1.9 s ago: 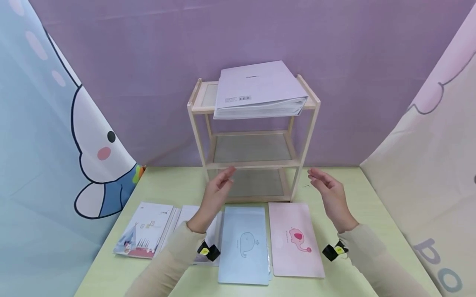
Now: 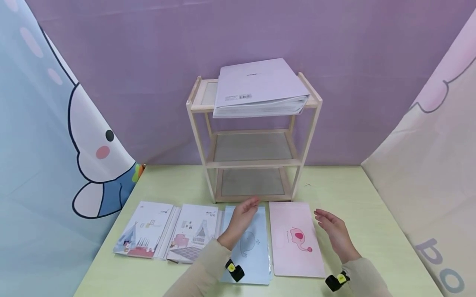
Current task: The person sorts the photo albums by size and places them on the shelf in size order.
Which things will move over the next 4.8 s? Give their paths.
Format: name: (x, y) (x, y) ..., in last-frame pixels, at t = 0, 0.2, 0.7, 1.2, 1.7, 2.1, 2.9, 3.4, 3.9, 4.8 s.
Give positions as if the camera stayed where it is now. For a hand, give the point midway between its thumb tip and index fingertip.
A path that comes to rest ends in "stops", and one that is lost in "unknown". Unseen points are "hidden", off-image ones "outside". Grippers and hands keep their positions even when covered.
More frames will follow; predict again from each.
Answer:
left hand: (257, 202) (260, 205) (263, 208) (266, 213) (269, 216) (270, 222) (278, 228) (274, 230) stops
right hand: (317, 212) (318, 214) (317, 216) (315, 219) (316, 224) (316, 226) (314, 228) (315, 230) stops

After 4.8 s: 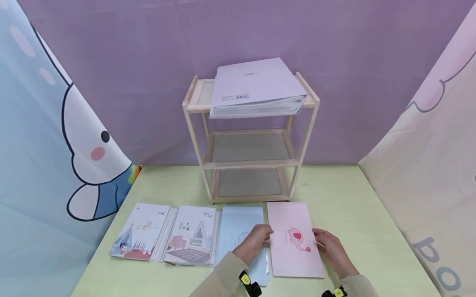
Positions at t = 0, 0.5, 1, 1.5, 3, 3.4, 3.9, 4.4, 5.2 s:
pink elephant photo album: (294, 238) (294, 238) (294, 238) (294, 238) (284, 236) (278, 234) (272, 232) (269, 230) (262, 224)
left hand: (273, 233) (269, 233) (268, 234) (270, 232) (259, 231) (252, 228) (245, 226) (241, 224) (233, 218)
right hand: (313, 233) (313, 234) (315, 235) (312, 236) (305, 234) (300, 233) (296, 230) (293, 229) (286, 222)

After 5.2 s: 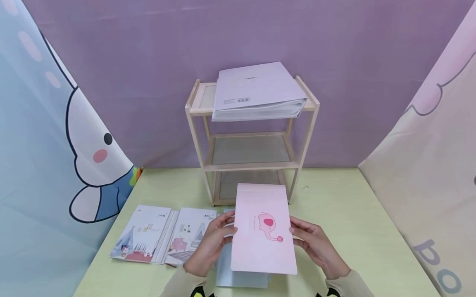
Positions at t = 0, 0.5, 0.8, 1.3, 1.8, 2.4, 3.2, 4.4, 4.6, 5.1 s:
pink elephant photo album: (263, 226) (261, 221) (260, 221) (257, 218) (253, 212) (250, 206) (247, 196) (245, 177) (243, 174) (242, 168)
left hand: (234, 220) (231, 216) (230, 215) (226, 213) (221, 206) (218, 200) (214, 190) (214, 174) (213, 171) (214, 165)
right hand: (287, 224) (286, 220) (285, 218) (282, 215) (281, 209) (280, 204) (277, 196) (272, 176) (271, 173) (269, 166)

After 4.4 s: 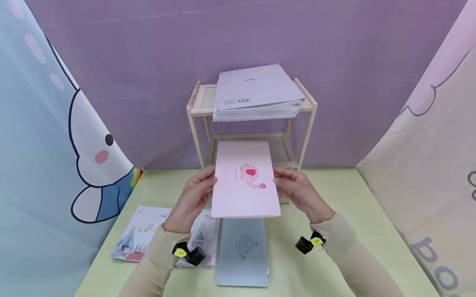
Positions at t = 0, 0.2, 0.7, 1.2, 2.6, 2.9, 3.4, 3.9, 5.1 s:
pink elephant photo album: (245, 177) (243, 173) (242, 167) (240, 163) (240, 151) (238, 149) (238, 145) stops
left hand: (214, 173) (213, 170) (214, 165) (213, 161) (218, 152) (218, 149) (218, 146) stops
right hand: (271, 175) (270, 172) (268, 166) (265, 161) (259, 150) (254, 149) (252, 147) (249, 145) (247, 144)

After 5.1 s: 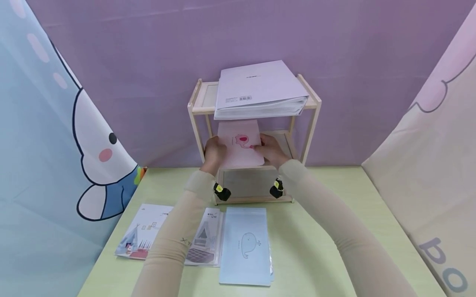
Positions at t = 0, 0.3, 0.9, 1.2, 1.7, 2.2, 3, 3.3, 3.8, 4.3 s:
left hand: (220, 141) (220, 144) (222, 147) (221, 148) (221, 149) (223, 146) (229, 160) (224, 169) (220, 189) (223, 210)
right hand: (250, 143) (247, 145) (245, 146) (244, 147) (245, 146) (254, 143) (266, 161) (267, 176) (272, 200) (272, 215)

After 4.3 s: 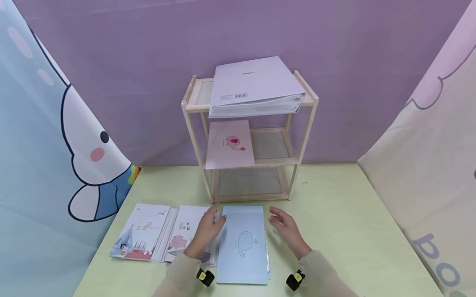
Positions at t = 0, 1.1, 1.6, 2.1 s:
left hand: (220, 209) (227, 223) stops
right hand: (268, 214) (263, 225) stops

